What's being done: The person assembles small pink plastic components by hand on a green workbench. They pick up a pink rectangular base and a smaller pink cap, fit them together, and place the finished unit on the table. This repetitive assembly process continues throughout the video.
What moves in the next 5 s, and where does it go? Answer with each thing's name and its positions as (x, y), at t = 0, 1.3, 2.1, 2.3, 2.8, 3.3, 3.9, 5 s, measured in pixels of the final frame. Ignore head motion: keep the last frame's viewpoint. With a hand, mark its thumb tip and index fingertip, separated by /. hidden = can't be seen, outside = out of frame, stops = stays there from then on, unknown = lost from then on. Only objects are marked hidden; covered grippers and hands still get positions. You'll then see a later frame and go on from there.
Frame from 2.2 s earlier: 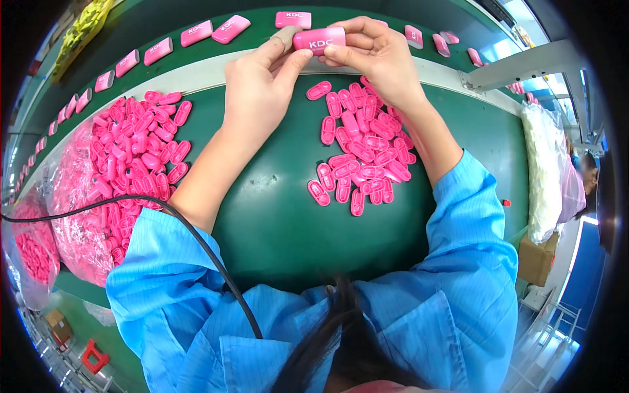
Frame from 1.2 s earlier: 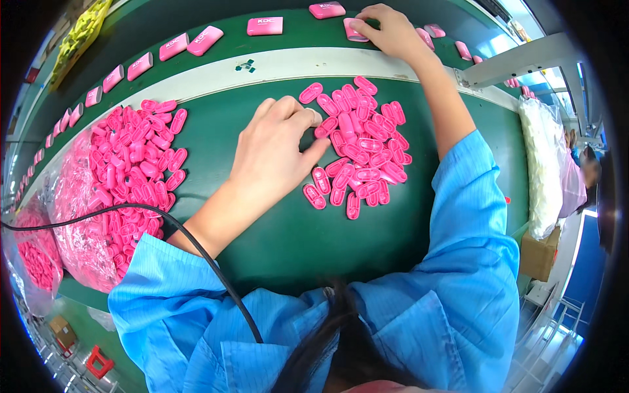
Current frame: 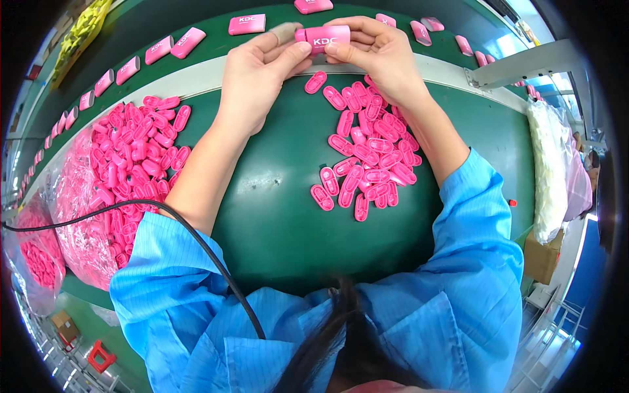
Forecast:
pink rectangular KDC base: (327, 39) (188, 42) stops
pink rectangular KDC base: (385, 21) (359, 23) (323, 49) (322, 49) (323, 49) (313, 15) stops
pink rectangular KDC base: (421, 33) (421, 33) (421, 33) (421, 33) (421, 33) (373, 22) (330, 49) (306, 23)
pink rectangular KDC base: (432, 24) (432, 24) (432, 24) (432, 24) (432, 24) (432, 24) (432, 24) outside
small pink oval cap: (316, 83) (303, 66) (300, 47) (299, 48) (302, 50) hidden hidden hidden
small pink oval cap: (334, 97) (334, 97) (334, 97) (334, 97) (334, 97) (337, 100) (300, 50) hidden
left hand: (305, 43)/(304, 31) (309, 70)/(308, 51) (302, 54)/(297, 36) (303, 55)/(296, 35) (305, 68)/(296, 43) (322, 103)/(333, 79) (301, 51)/(299, 44) (342, 119)/(329, 105)
right hand: (332, 46)/(327, 28) (356, 24)/(367, 18) (329, 55)/(322, 44) (331, 55)/(325, 40) (329, 58)/(327, 41) (367, 14)/(375, 0) (334, 53)/(329, 39) (343, 4)/outside

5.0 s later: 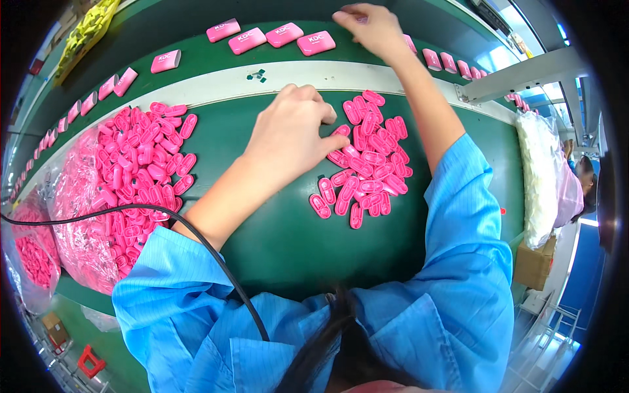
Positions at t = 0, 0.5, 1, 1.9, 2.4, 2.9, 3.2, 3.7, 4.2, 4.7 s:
pink rectangular KDC base: (360, 18) (339, 50) (329, 75) (332, 41) stops
pink rectangular KDC base: (408, 43) (408, 43) (408, 43) (377, 52) (363, 57) (334, 69) (333, 71) (325, 55) (345, 28) (345, 28)
pink rectangular KDC base: (432, 59) (432, 59) (432, 59) (432, 59) (432, 59) (432, 59) (432, 59) (432, 59) (432, 59) (361, 45)
small pink oval cap: (340, 134) (309, 76) (307, 72) hidden hidden hidden hidden hidden hidden hidden
small pink oval cap: hidden hidden hidden hidden (326, 82) (311, 64) (313, 68) hidden hidden hidden
small pink oval cap: (319, 206) (319, 206) (319, 206) (319, 206) (319, 206) (319, 206) (319, 206) (319, 206) (318, 137) (315, 75)
small pink oval cap: (326, 191) (326, 191) (326, 191) (326, 191) (326, 191) (326, 191) (326, 191) (326, 191) (326, 187) (330, 109)
left hand: (338, 134)/(327, 120) (317, 83)/(315, 64) (309, 81)/(302, 62) (345, 105)/(325, 95) (335, 88)/(332, 68) (317, 72)/(311, 59) (318, 77)/(316, 67) (321, 83)/(311, 52) (319, 222)/(328, 211) (314, 63)/(314, 62)
right hand: (342, 23)/(347, 10) (343, 50)/(337, 33) (335, 76)/(329, 62) (351, 17)/(353, 16) (361, 41)/(362, 36) (340, 70)/(334, 60) (342, 72)/(335, 59) (334, 56)/(332, 47) (381, 17)/(387, 11) (359, 40)/(360, 36)

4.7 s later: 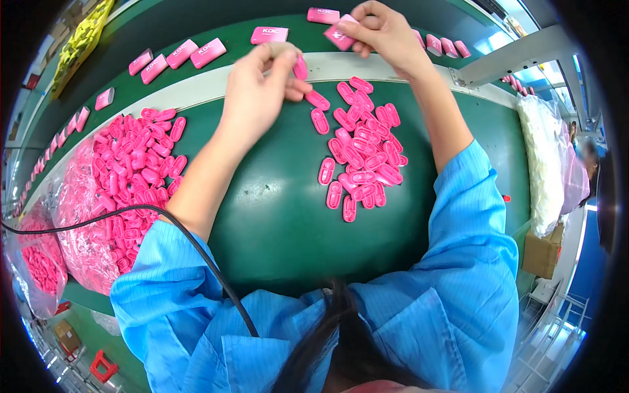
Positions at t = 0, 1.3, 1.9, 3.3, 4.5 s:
pink rectangular KDC base: (342, 32) (312, 52) (306, 57) (226, 41) (226, 41)
pink rectangular KDC base: (435, 46) (435, 46) (435, 46) (320, 52) (311, 61)
small pink oval cap: (300, 67) (292, 51) hidden hidden hidden
small pink oval cap: (316, 99) (316, 99) (316, 99) (297, 54) (293, 59)
left hand: (298, 55)/(299, 54) (293, 55)/(289, 42) (296, 70)/(284, 42) (295, 60)/(295, 52) (296, 62)/(291, 46)
right hand: (345, 29)/(347, 24) (320, 57)/(317, 40) (313, 62)/(313, 41) (321, 56)/(318, 39) (318, 63)/(314, 44)

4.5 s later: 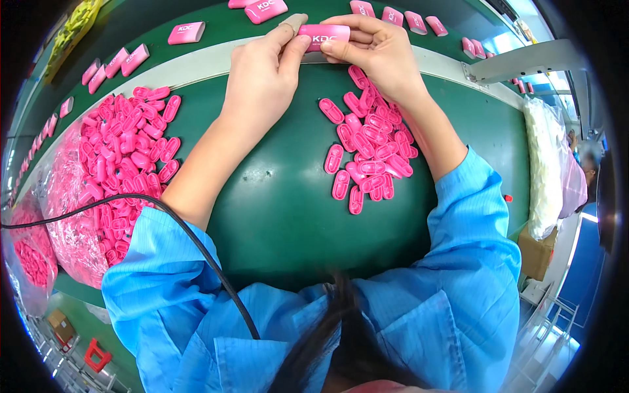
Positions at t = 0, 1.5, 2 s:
pink rectangular KDC base: (323, 38) (278, 9) (278, 9)
pink rectangular KDC base: (362, 9) (322, 37) (317, 40)
small pink oval cap: (331, 111) (291, 34) (292, 40)
left hand: (304, 40)/(299, 24) (293, 39)/(294, 33) (295, 50)/(291, 33)

